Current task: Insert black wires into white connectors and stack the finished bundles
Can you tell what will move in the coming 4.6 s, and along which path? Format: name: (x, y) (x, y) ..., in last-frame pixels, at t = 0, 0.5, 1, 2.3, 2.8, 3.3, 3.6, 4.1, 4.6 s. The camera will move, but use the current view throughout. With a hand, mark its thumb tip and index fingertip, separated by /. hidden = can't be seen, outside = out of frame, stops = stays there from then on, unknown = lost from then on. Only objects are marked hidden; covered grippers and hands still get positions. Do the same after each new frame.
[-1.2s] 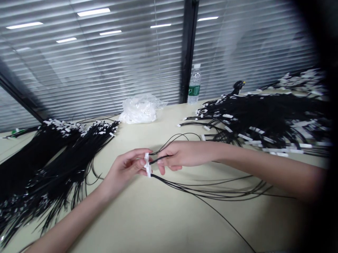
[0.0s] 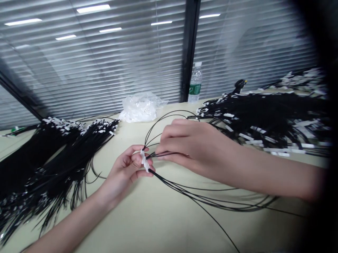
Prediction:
left hand: (144, 156)/(148, 150) (145, 159)/(150, 154) (144, 160)/(147, 152) (133, 151)/(135, 145) (141, 161)/(142, 152) (138, 159)/(137, 149) (139, 159)/(136, 153) stops
right hand: (162, 154)/(162, 157) (164, 149)/(168, 164) outside/(170, 251) unknown

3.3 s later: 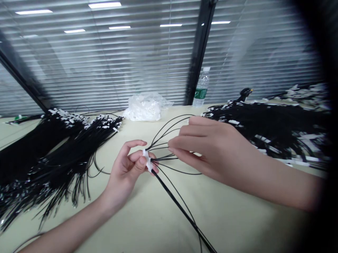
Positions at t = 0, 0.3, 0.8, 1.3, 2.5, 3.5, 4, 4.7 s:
left hand: (146, 157)/(145, 146) (146, 157)/(144, 150) (147, 158)/(144, 151) (147, 158)/(145, 151) (151, 160)/(150, 154) (151, 158)/(149, 154) (144, 151)/(144, 147) (146, 153)/(144, 151)
right hand: (179, 147)/(183, 156) (177, 145)/(181, 153) (179, 148)/(181, 156) (178, 151)/(180, 158) (173, 153)/(173, 158) (170, 156)/(167, 156) (169, 157)/(158, 161) (173, 142)/(160, 146)

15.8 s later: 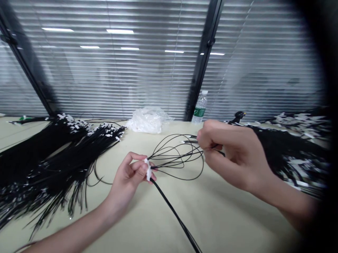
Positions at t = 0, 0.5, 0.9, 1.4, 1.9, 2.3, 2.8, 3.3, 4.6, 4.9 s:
left hand: (147, 163)/(146, 161) (148, 164)/(147, 160) (148, 164)/(148, 158) (150, 165)/(152, 165) (156, 174)/(159, 169) (156, 172)/(153, 164) (156, 175)/(154, 166) (157, 174)/(154, 166) (158, 177)/(151, 175) (159, 174)/(155, 168)
right hand: (212, 153)/(222, 158) (211, 153)/(220, 158) (204, 150)/(210, 155) (182, 157)/(187, 162) (163, 176)/(167, 176) (167, 170)/(175, 176) (174, 177)/(169, 178) (175, 171)/(173, 176) (165, 177)/(167, 182) (163, 174)/(165, 175)

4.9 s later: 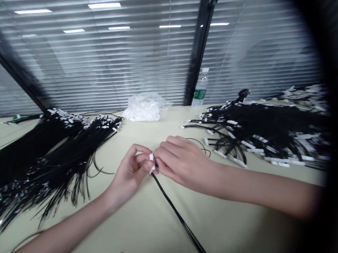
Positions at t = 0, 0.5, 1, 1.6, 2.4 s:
left hand: (155, 161)/(151, 155) (154, 161)/(151, 159) (154, 164)/(150, 163) (151, 157)/(151, 152) (147, 152)/(149, 150)
right hand: (159, 161)/(162, 162) (159, 161)/(161, 160) (157, 162)/(155, 161) (158, 151)/(154, 146) (172, 119)/(167, 127)

